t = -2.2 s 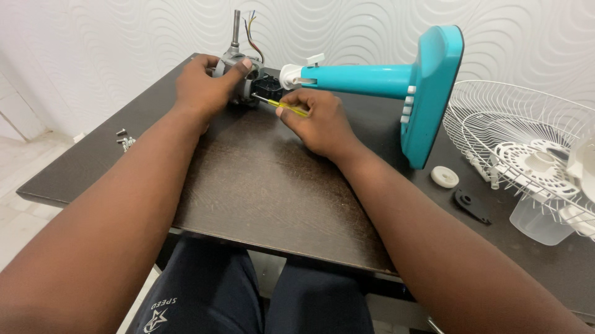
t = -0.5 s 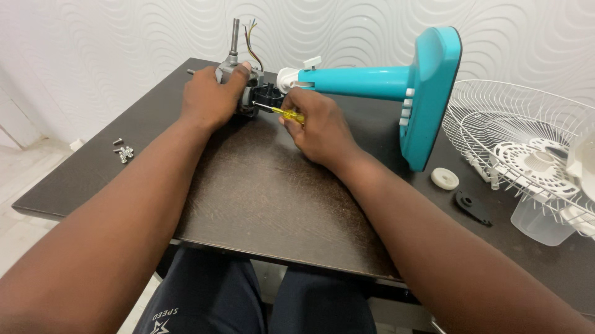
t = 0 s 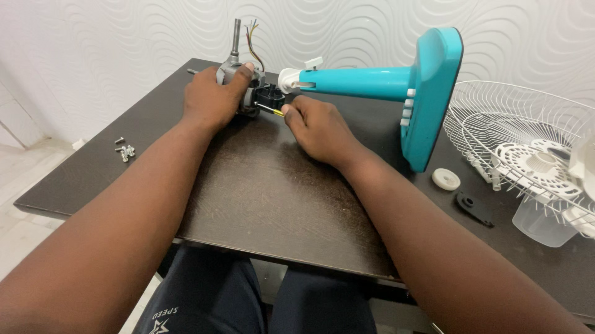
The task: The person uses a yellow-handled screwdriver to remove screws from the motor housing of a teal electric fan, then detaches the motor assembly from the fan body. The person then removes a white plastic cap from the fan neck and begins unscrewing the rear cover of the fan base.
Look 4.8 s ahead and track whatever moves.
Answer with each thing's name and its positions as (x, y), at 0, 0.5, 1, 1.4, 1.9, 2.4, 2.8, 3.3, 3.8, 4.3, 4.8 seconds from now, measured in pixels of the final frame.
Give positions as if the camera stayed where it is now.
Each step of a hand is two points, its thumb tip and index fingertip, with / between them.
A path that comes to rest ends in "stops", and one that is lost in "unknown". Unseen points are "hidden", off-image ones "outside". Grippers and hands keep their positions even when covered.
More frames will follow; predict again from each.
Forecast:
left hand: (250, 67)/(234, 90) (250, 66)/(233, 88) (260, 82)/(234, 86) (259, 84)/(241, 83) (257, 85)/(246, 82) (256, 85)/(244, 81) (257, 84)/(242, 80) (255, 84)/(242, 81) (255, 84)/(241, 82) (261, 88)/(239, 82) (260, 90)/(236, 77)
right hand: (285, 111)/(294, 123) (281, 118)/(283, 112) (284, 119)/(286, 103) (285, 118)/(288, 101) (286, 123)/(286, 98) (288, 123)/(287, 97) (286, 121)/(288, 97) (285, 125)/(284, 100) (285, 130)/(283, 105) (281, 126)/(286, 109) (286, 121)/(287, 103)

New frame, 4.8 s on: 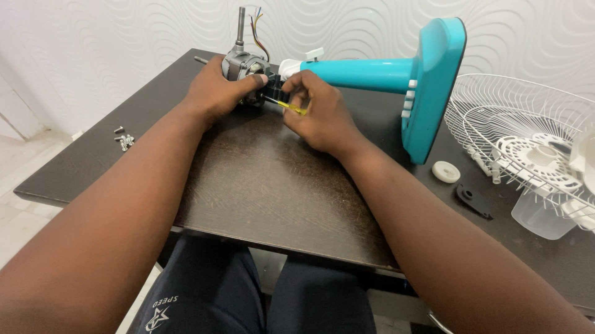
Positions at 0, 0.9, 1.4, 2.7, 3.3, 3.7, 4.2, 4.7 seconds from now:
left hand: (263, 80)/(238, 67) (264, 86)/(231, 54) (264, 91)/(225, 59) (260, 82)/(234, 66) (261, 82)/(234, 66) (262, 96)/(235, 62) (259, 102)/(231, 63) (260, 102)/(226, 51)
right hand: (288, 112)/(290, 94) (293, 104)/(296, 87) (292, 110)/(295, 85) (293, 99)/(294, 89) (291, 103)/(291, 93) (290, 116)/(290, 90) (291, 107)/(292, 94) (291, 110)/(292, 94)

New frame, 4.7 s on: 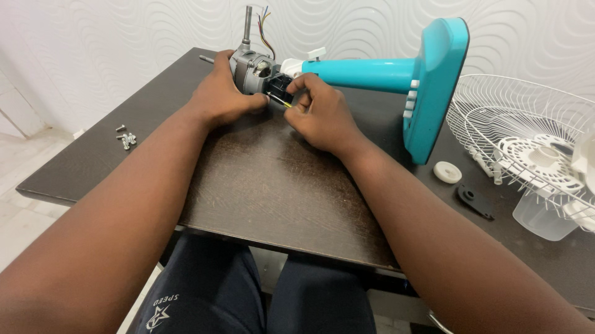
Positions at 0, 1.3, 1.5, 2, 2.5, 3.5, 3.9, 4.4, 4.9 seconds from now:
yellow-handled screwdriver: (287, 105) (288, 103) (289, 103) (289, 104) (287, 102) (290, 103) (296, 93) (291, 90) (280, 109)
grey metal fan motor: (251, 71) (251, 71) (251, 72) (250, 72) (251, 72) (251, 72) (251, 72) (261, 77) (260, 76)
black plastic gearbox housing: (279, 87) (280, 86) (280, 86) (280, 87) (281, 86) (279, 86) (280, 89) (288, 97) (290, 87)
left hand: (261, 102)/(226, 51) (261, 100)/(227, 53) (261, 102)/(227, 56) (262, 102)/(227, 57) (261, 103)/(229, 57) (262, 101)/(228, 55) (264, 101)/(229, 56) (274, 109)/(246, 64) (270, 108)/(241, 64)
right hand: (292, 110)/(293, 94) (295, 106)/(297, 85) (294, 110)/(294, 82) (292, 110)/(295, 83) (294, 104)/(299, 80) (293, 109)/(294, 101) (291, 101)/(299, 98) (282, 109)/(286, 96) (275, 127)/(277, 117)

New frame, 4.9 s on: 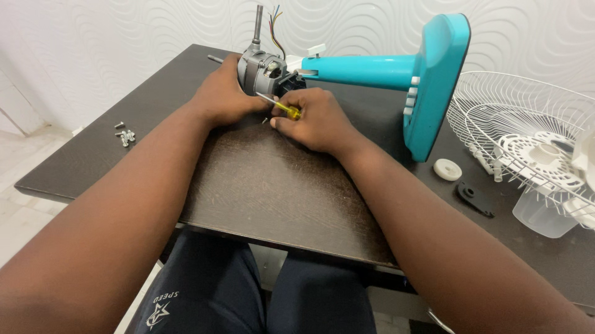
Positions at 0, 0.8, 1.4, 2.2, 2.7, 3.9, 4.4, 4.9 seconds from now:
yellow-handled screwdriver: (281, 106) (277, 112) (277, 111) (303, 86) (309, 84) (317, 78) (314, 83) (290, 100)
grey metal fan motor: (260, 72) (261, 73) (261, 73) (259, 71) (259, 72) (248, 67) stops
black plastic gearbox housing: (290, 83) (291, 85) (290, 85) (292, 87) (294, 88) (297, 90) (291, 99) (289, 93)
left hand: (270, 105)/(241, 60) (278, 106)/(246, 64) (277, 105)/(245, 64) (275, 101)/(242, 64) (276, 99)/(242, 63) (262, 93)/(222, 61) (264, 90)/(223, 59) (268, 91)/(221, 58)
right hand: (275, 124)/(277, 114) (275, 124)/(281, 120) (275, 125)/(280, 120) (287, 101)/(307, 79) (292, 106)/(305, 73) (305, 102)/(315, 95) (308, 104)/(310, 99) (285, 120)/(286, 118)

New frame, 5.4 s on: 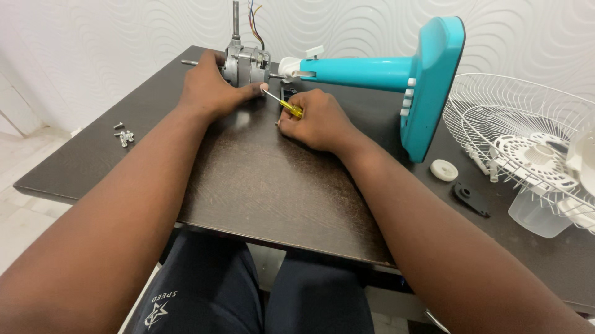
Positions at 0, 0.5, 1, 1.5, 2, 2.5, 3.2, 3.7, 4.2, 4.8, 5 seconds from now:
yellow-handled screwdriver: (284, 104) (285, 103) (284, 103) (284, 103) (284, 104) (284, 105) (284, 104) (284, 103) (295, 93) stops
left hand: (262, 92)/(219, 64) (246, 98)/(218, 84) (271, 126)/(267, 119) (272, 126)/(264, 122) (277, 119)/(267, 117) (275, 123)/(266, 121) (276, 125)/(266, 125) (272, 116)/(268, 114) (289, 137)/(280, 137) (263, 129)/(250, 135) (246, 132)/(239, 135)
right hand: (282, 123)/(287, 121) (284, 122)/(289, 120) (280, 123)/(288, 119) (282, 121)/(288, 118) (280, 120)/(286, 116) (282, 117)/(288, 119) (283, 118)/(292, 120) (282, 119)/(287, 116) (292, 107)/(295, 113) stops

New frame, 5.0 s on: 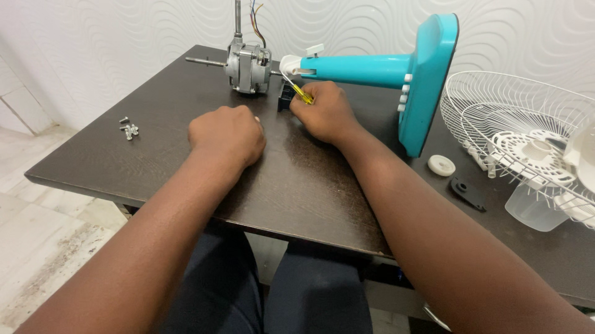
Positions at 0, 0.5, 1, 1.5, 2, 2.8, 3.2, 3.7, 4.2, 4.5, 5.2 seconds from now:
yellow-handled screwdriver: (297, 89) (297, 89) (298, 89) (298, 88) (296, 87) (307, 79) (312, 80) (315, 80) stops
black plastic gearbox housing: (286, 96) (286, 95) (286, 95) (286, 94) (286, 95) (288, 93) (295, 91) (292, 86) (295, 85) (298, 88) (292, 89)
left hand: (250, 127)/(242, 130) (218, 128)/(210, 131) (187, 128)/(172, 137) (166, 142)/(156, 145) (196, 128)/(191, 136) (281, 116)/(276, 95) (286, 103)/(282, 90) (296, 113)/(277, 76) (289, 103)/(279, 90) (289, 105)/(280, 93) (283, 99)/(276, 86)
right hand: (294, 101)/(298, 105) (294, 101)/(299, 107) (295, 101)/(298, 107) (294, 101)/(298, 107) (293, 99)/(297, 103) (293, 90)/(300, 88) (303, 86)/(310, 85) (306, 93)/(310, 92) (308, 94)/(312, 97) (311, 90)/(316, 94) (300, 98)/(306, 97)

